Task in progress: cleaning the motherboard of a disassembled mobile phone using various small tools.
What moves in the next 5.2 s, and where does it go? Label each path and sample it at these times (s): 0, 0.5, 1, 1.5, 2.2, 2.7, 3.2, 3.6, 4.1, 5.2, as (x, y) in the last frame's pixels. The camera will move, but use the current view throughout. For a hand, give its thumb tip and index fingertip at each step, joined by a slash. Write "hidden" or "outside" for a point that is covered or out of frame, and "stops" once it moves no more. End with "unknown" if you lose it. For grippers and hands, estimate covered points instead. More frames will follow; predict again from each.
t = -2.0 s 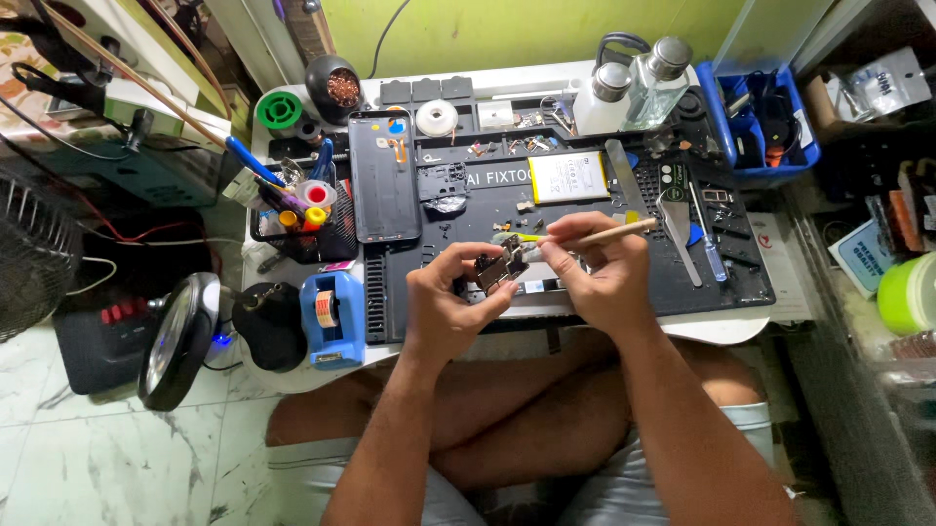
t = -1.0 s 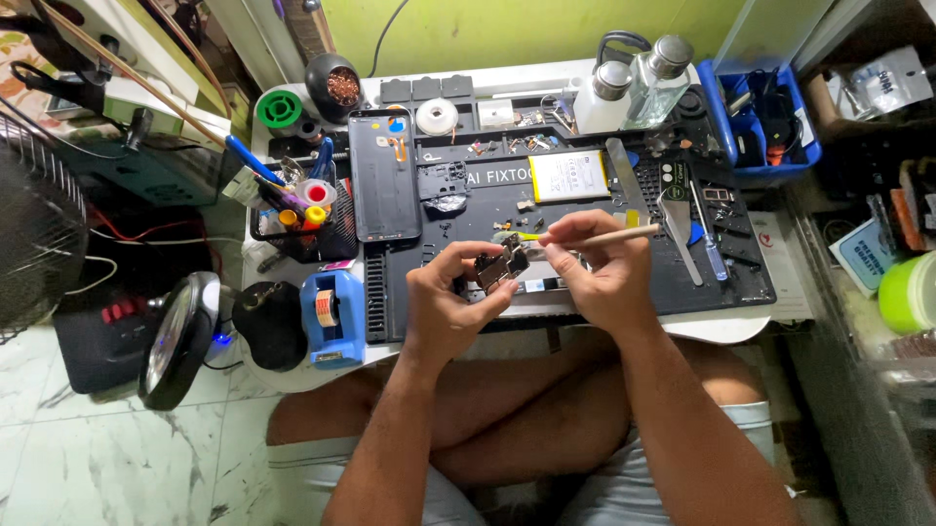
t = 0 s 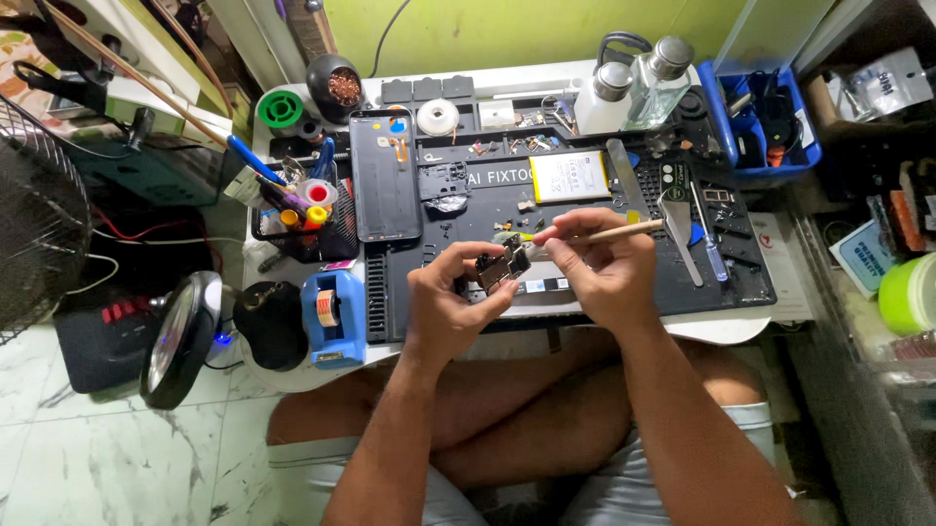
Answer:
small wooden-handled brush: (595, 238) (587, 244) (599, 239) (574, 262) (563, 306) (609, 246) (597, 239) (593, 247) stops
left hand: (514, 285)/(500, 251) (513, 285)/(499, 252) (513, 284)/(496, 249) (521, 288)/(493, 240) (514, 297)/(469, 214) stops
right hand: (546, 241)/(552, 226) (534, 255)/(543, 238) (551, 236)/(545, 228) (527, 254)/(524, 245) (504, 281)/(503, 262) (639, 230)/(559, 210) (547, 243)/(554, 241) (542, 265)/(549, 252) (549, 253)/(551, 241) (547, 258)/(546, 247)

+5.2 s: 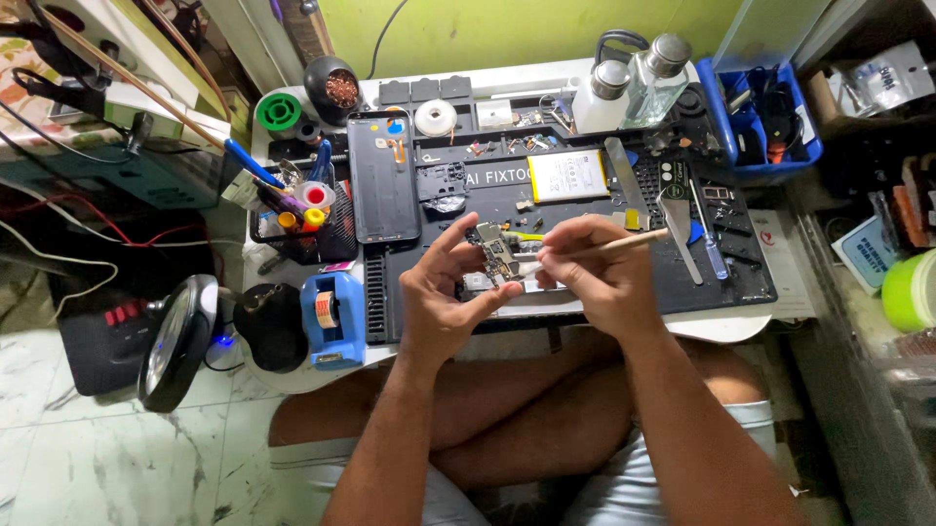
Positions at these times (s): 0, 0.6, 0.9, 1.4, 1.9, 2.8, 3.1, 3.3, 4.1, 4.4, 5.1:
phone motherboard: (496, 253) (495, 247) (519, 247) (518, 257) (508, 245) (504, 249) (503, 251) (503, 249) (501, 245) (506, 242) (510, 242)
small wooden-handled brush: (592, 251) (576, 241) (606, 230) (606, 236) (622, 247) (589, 260) (586, 263) (597, 257) (581, 272) (577, 275) (587, 267)
left hand: (517, 292)/(472, 217) (518, 291)/(468, 213) (521, 295)/(483, 237) (514, 282)/(505, 251) (501, 275)/(489, 249) (507, 273)/(494, 249) (502, 271)/(494, 249) (502, 271)/(494, 249) (502, 271)/(492, 247) (505, 272)/(495, 241) (507, 273)/(495, 239)
right hand: (544, 257)/(542, 246) (510, 270)/(510, 259) (549, 232)/(540, 220) (574, 222)/(544, 217) (630, 227)/(559, 221) (539, 243)/(537, 242) (538, 246)/(537, 244) (549, 235)/(548, 237) (527, 256)/(530, 253) (526, 260)/(529, 260) (536, 246)/(533, 248)

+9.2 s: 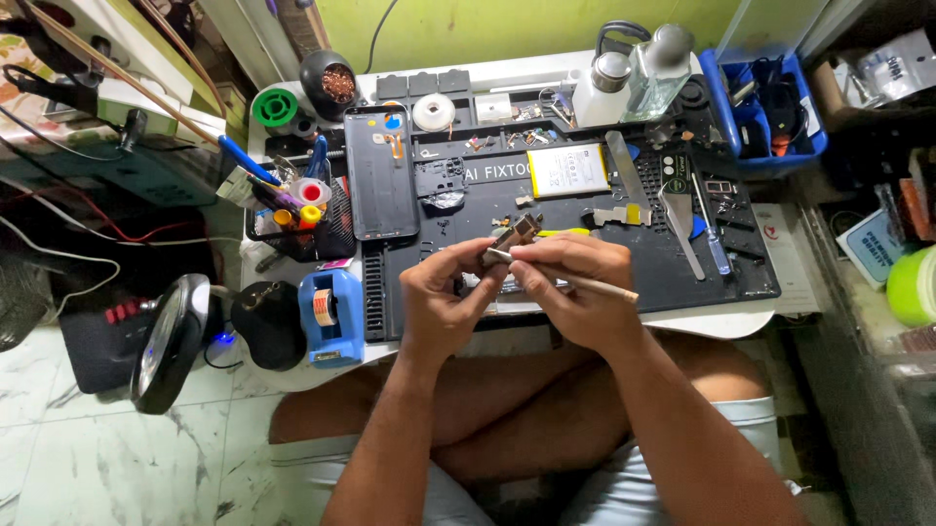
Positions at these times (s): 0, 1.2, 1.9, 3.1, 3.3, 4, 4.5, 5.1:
small wooden-handled brush: (563, 275) (554, 284) (570, 271) (558, 278) (560, 278) (570, 267) (579, 259) (586, 253)
right hand: (514, 261)/(514, 256) (503, 272)/(501, 269) (520, 254)/(521, 251) (510, 263)/(507, 260) (511, 263)/(508, 260) (522, 251)/(519, 248) (531, 243)/(528, 240) (539, 233)/(536, 226)

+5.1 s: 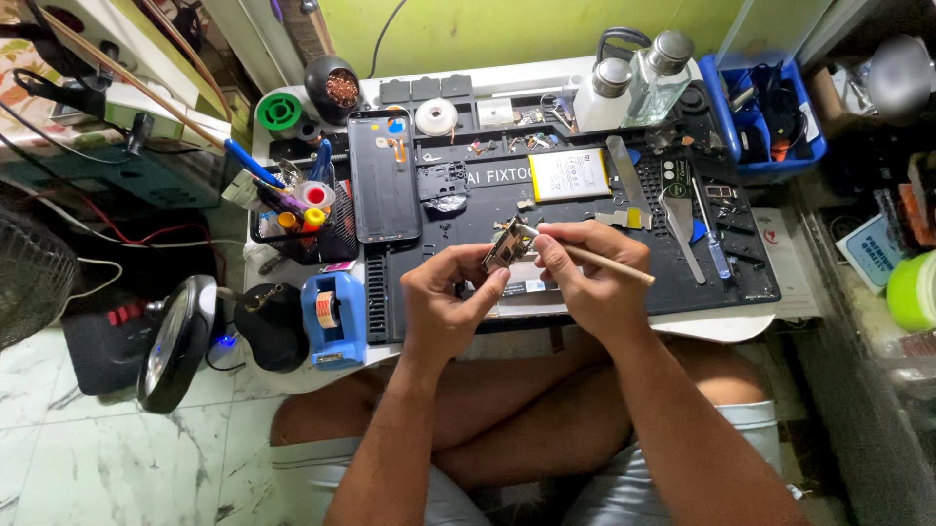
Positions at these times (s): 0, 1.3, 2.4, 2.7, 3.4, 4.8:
right hand: (540, 237)/(537, 229) (535, 240)/(535, 234) (542, 233)/(538, 229) (539, 236)/(533, 232) (529, 254)/(526, 249) (536, 245)/(527, 239)

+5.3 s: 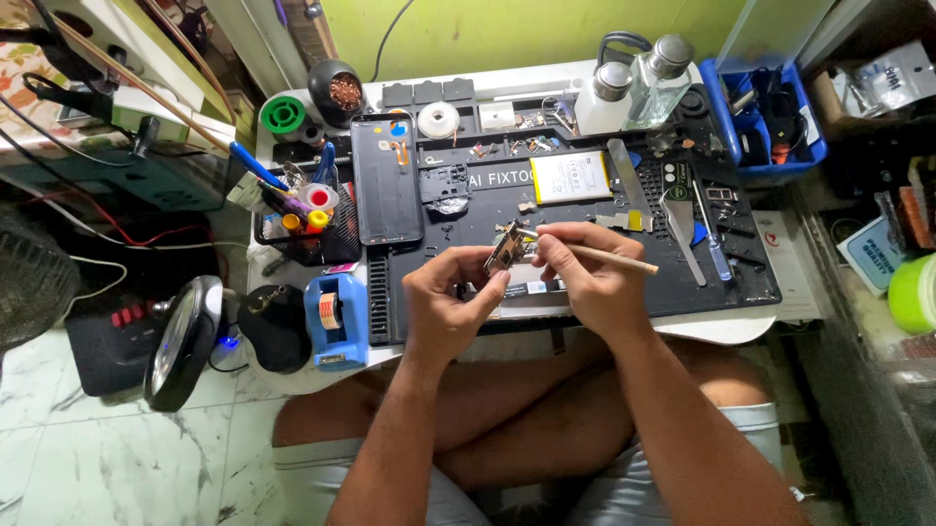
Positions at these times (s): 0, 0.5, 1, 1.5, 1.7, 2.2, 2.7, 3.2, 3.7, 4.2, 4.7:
small wooden-handled brush: (588, 251) (580, 260) (583, 255) (583, 254) (585, 251) (584, 252) (582, 253) (579, 258) stops
right hand: (542, 236)/(536, 232) (531, 251)/(525, 247) (538, 243)/(530, 239) (539, 243)/(530, 237) (544, 236)/(537, 231) (539, 239)/(531, 235) (536, 241)/(530, 239) (530, 244)/(527, 244) stops

